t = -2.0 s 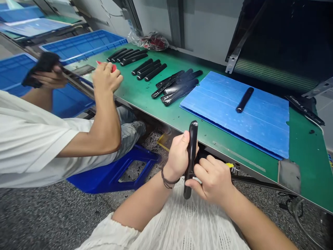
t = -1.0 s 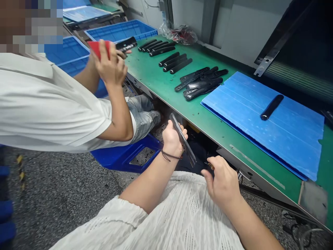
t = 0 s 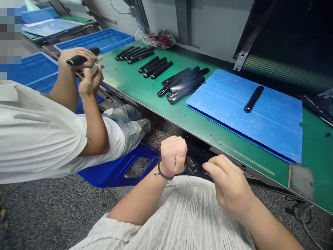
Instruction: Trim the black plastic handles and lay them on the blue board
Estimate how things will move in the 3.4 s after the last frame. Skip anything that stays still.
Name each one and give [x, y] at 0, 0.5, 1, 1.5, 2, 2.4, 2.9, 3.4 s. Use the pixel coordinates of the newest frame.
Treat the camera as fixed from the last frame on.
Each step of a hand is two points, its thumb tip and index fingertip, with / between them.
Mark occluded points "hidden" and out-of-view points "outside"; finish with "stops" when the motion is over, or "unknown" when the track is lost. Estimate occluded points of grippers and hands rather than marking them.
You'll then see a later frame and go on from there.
black plastic handle: [189, 163] [190, 166] [191, 165] [196, 160] [202, 164] [202, 161] [203, 188] [202, 188]
yellow utility knife: [213, 171] [218, 171] [224, 171] [229, 164] [239, 161] [241, 164] [230, 161] [231, 160]
left hand: [184, 148]/[184, 160] [190, 152]/[185, 163] [192, 152]/[186, 163] [198, 144]/[188, 163] [202, 147]/[190, 164] [204, 147]/[195, 166] [219, 199]/[191, 191] [218, 201]/[196, 190]
right hand: [216, 172]/[198, 164] [189, 191]/[201, 175] [186, 184]/[203, 179] [201, 176]/[208, 171] [195, 175]/[218, 172] [197, 173]/[214, 169] [206, 206]/[216, 181] [210, 197]/[224, 185]

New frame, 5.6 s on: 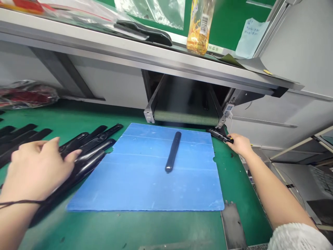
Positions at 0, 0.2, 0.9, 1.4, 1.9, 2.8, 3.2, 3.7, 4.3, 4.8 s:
black plastic handle: [222, 137] [232, 150] [245, 219] hidden hidden hidden hidden hidden hidden hidden
yellow utility knife: hidden hidden [266, 231] outside outside hidden outside outside outside outside
blue plastic board: [159, 165] [159, 165] [152, 188] [169, 183] stops
right hand: [228, 143]/[229, 138] [237, 155]/[238, 150] [247, 224]/[251, 218] outside outside unknown

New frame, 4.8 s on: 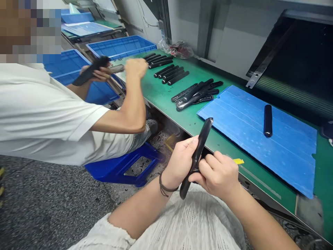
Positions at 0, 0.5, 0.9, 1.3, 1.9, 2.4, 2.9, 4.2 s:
black plastic handle: [197, 158] [189, 146] [173, 140] [186, 150] [194, 180] [196, 173] [196, 176] [206, 167]
yellow utility knife: [223, 165] [214, 176] [211, 171] [204, 181] [219, 176] [225, 175] [213, 177] [235, 164]
left hand: [200, 137]/[206, 146] [187, 123]/[195, 126] [166, 125]/[175, 125] [173, 131]/[169, 125] [198, 168]/[192, 176] [195, 160]/[193, 172] [198, 159]/[196, 175] [204, 163]/[199, 176]
right hand: [187, 179]/[205, 173] [177, 191]/[197, 186] [198, 165]/[194, 153] [189, 174]/[190, 174] [187, 205]/[201, 184] [191, 186]/[208, 184] [198, 193]/[201, 180] [201, 172]/[218, 173]

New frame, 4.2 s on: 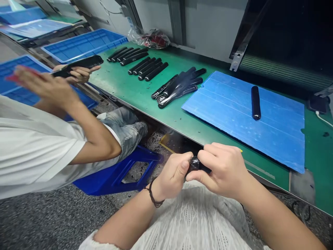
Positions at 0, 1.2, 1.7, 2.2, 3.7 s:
black plastic handle: [194, 164] [185, 164] [181, 155] [173, 151] [178, 163]
yellow utility knife: [223, 156] [212, 171] [209, 174] [206, 179] [205, 166]
left hand: [189, 161]/[188, 175] [179, 125]/[185, 149] [171, 121]/[179, 136] [161, 121]/[168, 133] [171, 161]/[178, 165]
right hand: [186, 172]/[206, 168] [182, 184]/[199, 179] [176, 198]/[195, 187] [193, 176]/[191, 174] [194, 169]/[190, 159]

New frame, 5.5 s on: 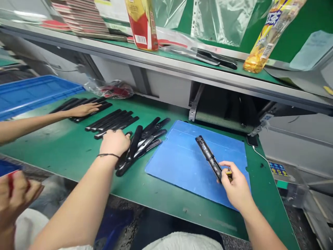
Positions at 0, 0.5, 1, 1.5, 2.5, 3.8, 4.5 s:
black plastic handle: [211, 159] [132, 219] [118, 235] outside [132, 237] [134, 201] [118, 200]
yellow utility knife: [229, 173] outside outside [172, 190] [171, 204] [171, 225] [149, 241]
left hand: [139, 132]/[136, 136] [125, 177]/[137, 164] [114, 193]/[132, 184] [124, 225]/[151, 213] [136, 192]/[157, 178] [126, 171]/[140, 167] [104, 180]/[115, 174]
right hand: [222, 173]/[218, 167] outside outside [122, 247]/[157, 205] outside/[159, 218] outside/[155, 245] outside/[131, 225]

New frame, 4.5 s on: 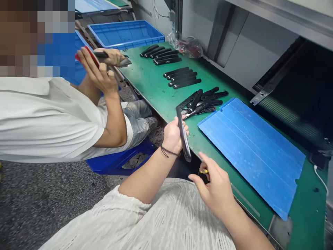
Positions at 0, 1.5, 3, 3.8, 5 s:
black plastic handle: [183, 135] [199, 164] [208, 170] [200, 148] [194, 147]
yellow utility knife: [206, 172] [239, 173] [245, 167] [224, 175] [220, 184]
left hand: [179, 116]/[186, 116] [206, 155]/[201, 167] [215, 142]/[211, 160] [200, 113]/[203, 131] [175, 117]/[176, 120]
right hand: [193, 171]/[196, 154] [197, 184]/[213, 177] [208, 169]/[222, 168] [187, 189]/[206, 181] [203, 174]/[205, 175]

